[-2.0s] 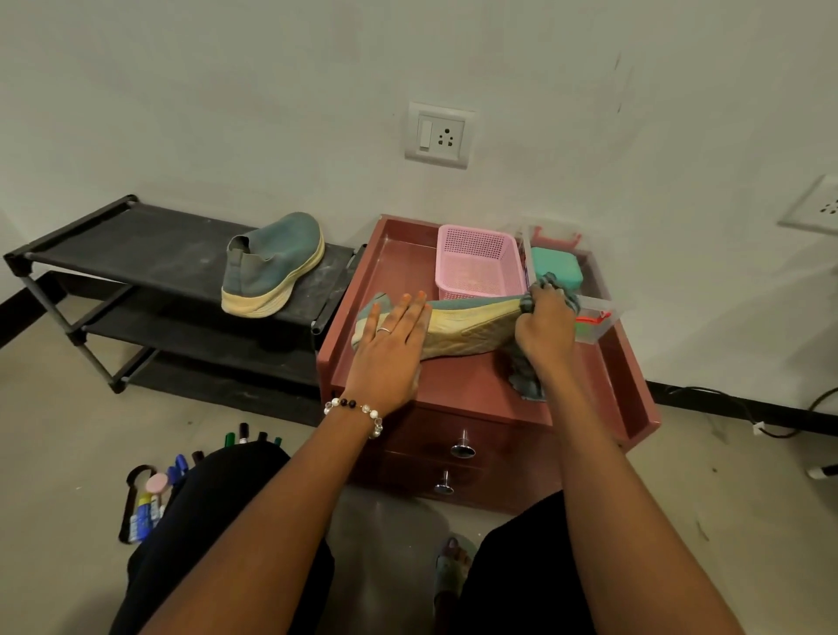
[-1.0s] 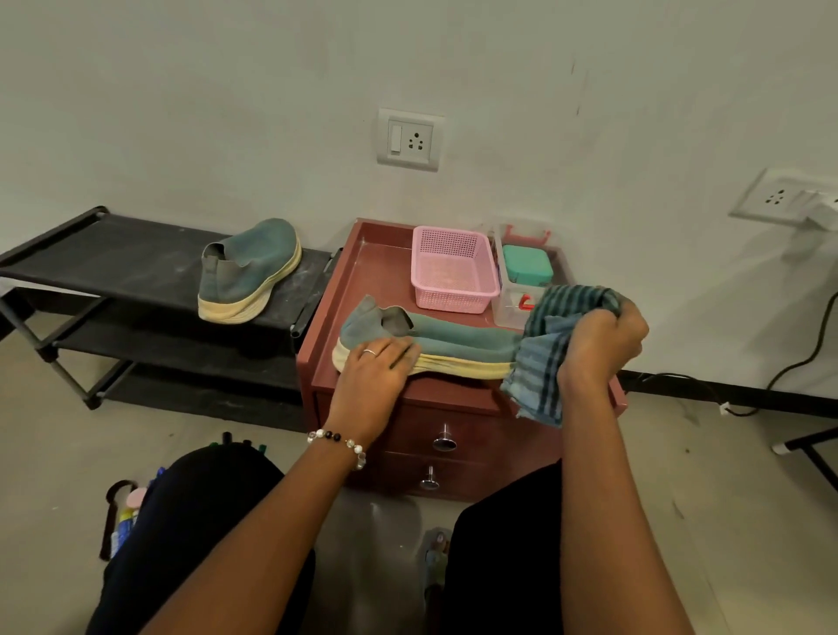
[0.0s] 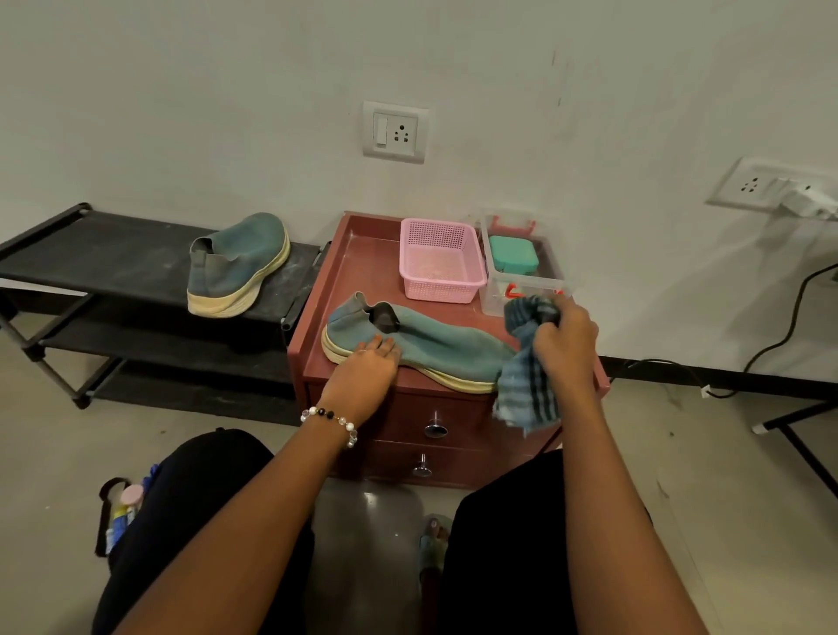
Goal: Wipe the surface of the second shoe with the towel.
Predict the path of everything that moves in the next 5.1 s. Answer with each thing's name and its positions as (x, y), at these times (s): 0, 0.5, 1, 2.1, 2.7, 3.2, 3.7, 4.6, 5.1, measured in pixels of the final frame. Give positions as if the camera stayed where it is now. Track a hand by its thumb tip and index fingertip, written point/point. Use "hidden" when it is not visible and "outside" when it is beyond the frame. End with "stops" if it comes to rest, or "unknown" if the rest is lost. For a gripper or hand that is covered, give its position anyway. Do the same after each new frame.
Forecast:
teal slip-on shoe with cream sole: (420, 344) (408, 334) (389, 329) (378, 330) (375, 326) stops
blue-green striped towel: (529, 363) (481, 365) (425, 380) (407, 301) (410, 336) (405, 336) (402, 332) (415, 335) (423, 352)
left hand: (381, 367)/(396, 336) (360, 343)/(370, 336) (383, 329)/(360, 345) (377, 358)/(363, 313) (377, 378)/(362, 311) (387, 379)/(361, 311) (390, 379)/(357, 311) (381, 367)/(359, 306) (377, 362)/(358, 307)
right hand: (555, 326)/(540, 299) (474, 331)/(460, 322) (431, 365)/(409, 338) (414, 318)/(408, 278) (378, 368)/(379, 331) (385, 355)/(379, 334) (388, 345)/(377, 339) (372, 352)/(376, 328) (366, 372)/(385, 365)

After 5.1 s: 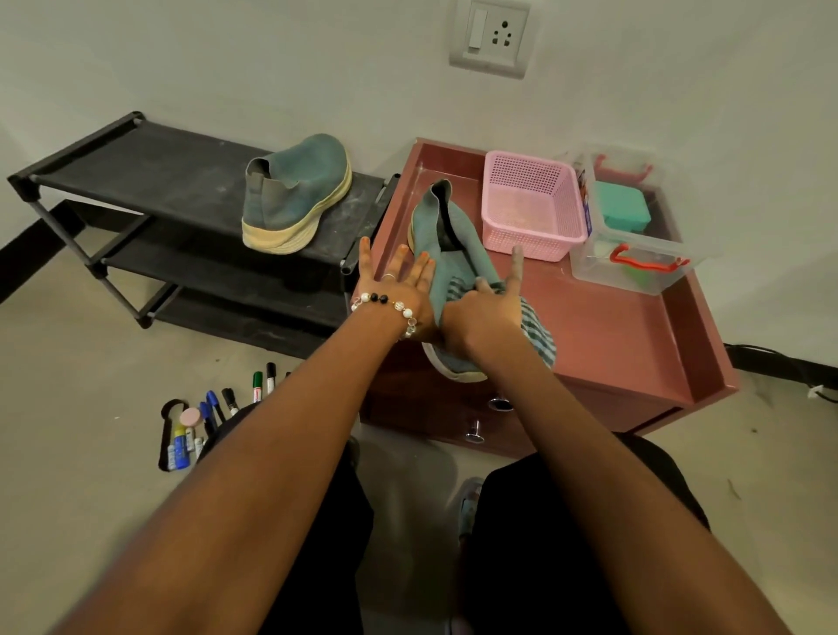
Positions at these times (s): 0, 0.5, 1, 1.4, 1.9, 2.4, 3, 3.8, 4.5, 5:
blue-green striped towel: (504, 318) (502, 288) (494, 286) (499, 321) (488, 303) (490, 298) (498, 299) (495, 323) (505, 316) (509, 311)
left hand: (449, 324)/(432, 256) (461, 339)/(431, 254) (454, 352)/(433, 256) (449, 359)/(433, 254) (457, 361)/(433, 257) (461, 359)/(433, 255) (469, 357)/(434, 252) (463, 380)/(454, 272) (451, 379)/(442, 273) (454, 377)/(441, 272)
right hand: (436, 334)/(456, 328) (464, 309)/(462, 295) (457, 296)/(450, 251) (479, 344)/(454, 335) (478, 325)/(441, 289) (463, 319)/(443, 268) (474, 318)/(462, 270) (506, 345)/(487, 309) (490, 341)/(469, 304) (480, 316)/(462, 270)

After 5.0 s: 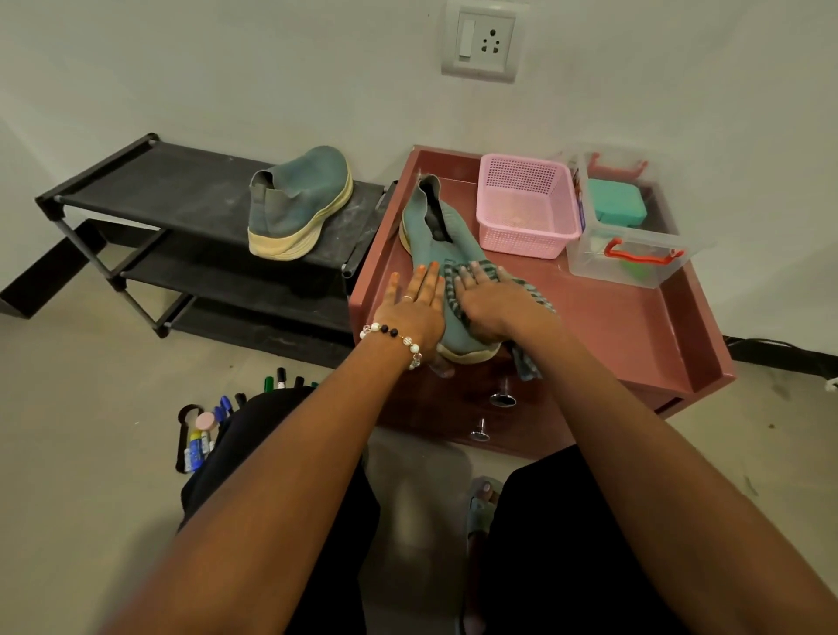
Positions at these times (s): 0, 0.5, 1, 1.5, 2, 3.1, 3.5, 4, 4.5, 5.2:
teal slip-on shoe with cream sole: (445, 264) (448, 264) (456, 268) (451, 265) (447, 263) (448, 259) (452, 262) (446, 264) (433, 278) (426, 274)
blue-green striped towel: (504, 306) (507, 322) (507, 362) (499, 336) (501, 329) (505, 323) (501, 328) (489, 280) (536, 306) (490, 329)
left hand: (451, 372)/(437, 271) (443, 374)/(438, 273) (450, 378)/(440, 270) (440, 364)/(437, 267) (432, 358)/(432, 257) (430, 374)/(435, 261) (425, 368)/(435, 261) (421, 365)/(435, 263) (387, 328)/(412, 271) (400, 323)/(428, 277)
right hand: (476, 312)/(457, 268) (466, 326)/(456, 283) (486, 350)/(453, 339) (470, 366)/(445, 309) (450, 356)/(437, 290) (449, 312)/(440, 277) (460, 334)/(453, 303) (464, 291)/(453, 254) (569, 271)/(543, 252) (473, 323)/(446, 279)

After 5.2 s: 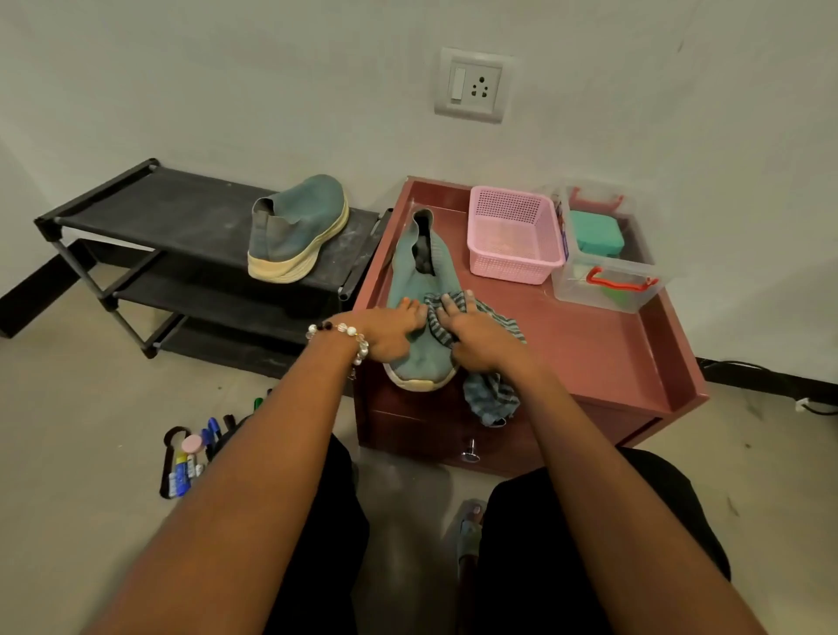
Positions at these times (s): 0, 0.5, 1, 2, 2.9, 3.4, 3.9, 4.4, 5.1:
blue-green striped towel: (482, 351) (483, 379) (490, 343) (482, 384) (483, 361) (488, 350) (525, 364) (517, 344) (526, 338)
left hand: (396, 345)/(423, 302) (419, 403)/(427, 306) (418, 397)/(424, 307) (416, 401)/(423, 305) (420, 394)/(425, 305) (423, 393)/(424, 305) (411, 390)/(413, 332) (464, 321)/(437, 282) (435, 309)/(437, 316)
right hand: (466, 346)/(439, 303) (453, 386)/(437, 338) (456, 348)/(442, 299) (466, 375)/(438, 329) (463, 354)/(437, 308) (463, 340)/(437, 301) (560, 344)/(535, 310) (547, 312)/(538, 298) (548, 302)/(525, 294)

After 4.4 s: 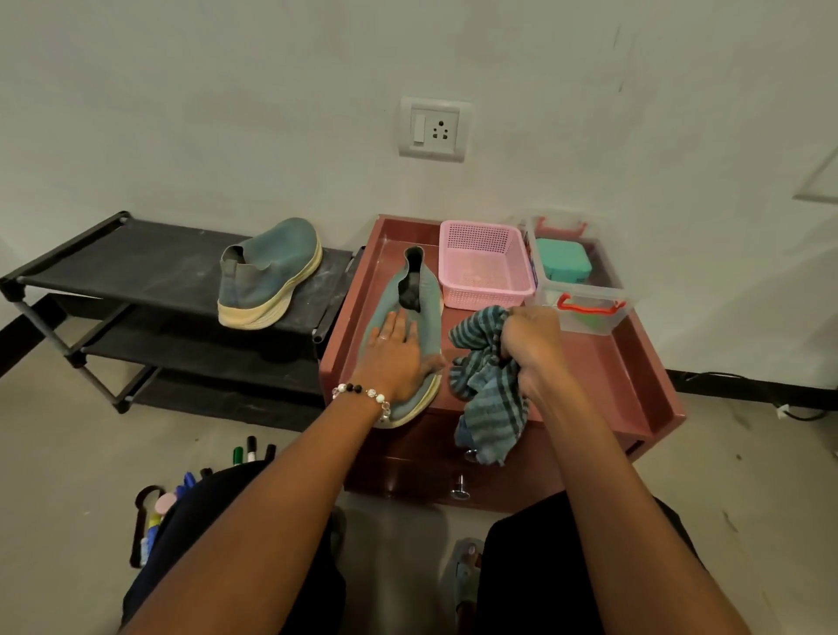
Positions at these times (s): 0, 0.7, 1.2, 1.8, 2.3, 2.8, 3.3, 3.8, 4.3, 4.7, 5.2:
teal slip-on shoe with cream sole: (403, 336) (394, 339) (422, 358) (439, 357) (448, 357) (449, 363) (462, 355) (458, 358) (454, 358) (455, 359) (465, 351)
blue-green striped towel: (490, 380) (499, 372) (536, 387) (518, 385) (510, 378) (505, 399) (463, 419) (532, 381) (475, 381) (511, 366) (451, 400)
left hand: (438, 357)/(410, 319) (408, 348)/(410, 355) (436, 384)/(444, 361) (427, 416)/(427, 322) (435, 417)/(417, 319) (414, 428)/(411, 327) (416, 418)/(410, 325) (415, 420)/(412, 325) (414, 432)/(415, 322) (402, 422)/(408, 321) (405, 418)/(406, 321)
right hand: (517, 346)/(506, 333) (517, 335)/(495, 328) (562, 339)/(544, 334) (520, 353)/(495, 322) (486, 380)/(483, 348) (486, 386)/(476, 346) (441, 401)/(425, 400) (481, 381)/(479, 378) (512, 365)/(489, 335) (483, 382)/(499, 346) (438, 404)/(423, 391)

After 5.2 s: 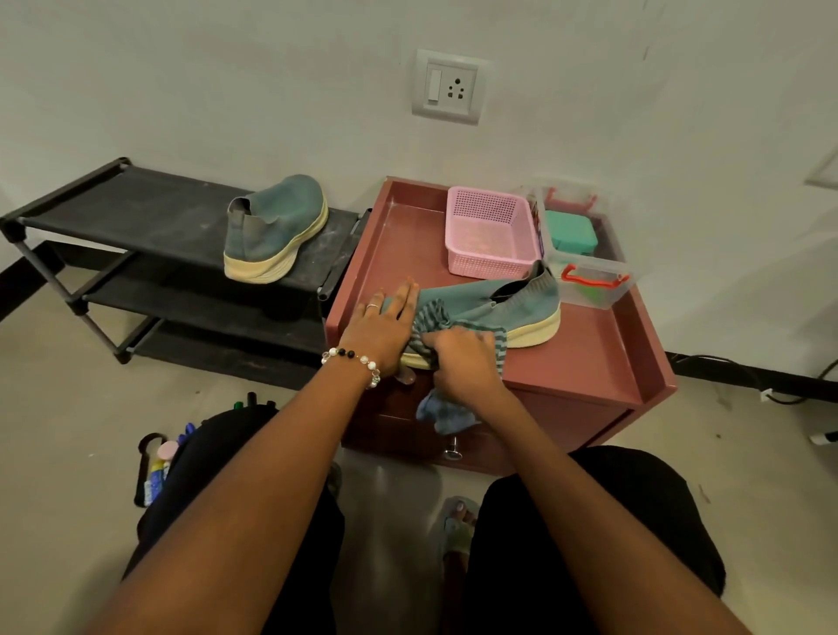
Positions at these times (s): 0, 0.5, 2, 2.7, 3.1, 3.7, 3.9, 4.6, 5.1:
teal slip-on shoe with cream sole: (469, 314) (462, 318) (463, 320) (471, 315) (479, 314) (473, 319) (480, 315) (480, 319) (490, 314)
blue-green striped towel: (453, 359) (516, 336) (517, 341) (447, 318) (425, 320) (434, 312) (415, 321) (438, 314) (421, 340)
left hand: (407, 376)/(413, 281) (407, 380)/(414, 285) (420, 381)/(415, 286) (383, 366)/(392, 268) (389, 352)/(380, 286) (389, 347)/(380, 288) (380, 338)/(385, 288) (395, 348)/(381, 291) (390, 342)/(382, 286)
right hand: (440, 362)/(426, 349) (480, 344)/(476, 340) (480, 346)/(479, 339) (462, 299)/(446, 262) (400, 370)/(383, 310) (443, 296)/(438, 256) (383, 357)/(383, 298) (438, 296)/(438, 273) (429, 351)/(388, 333)

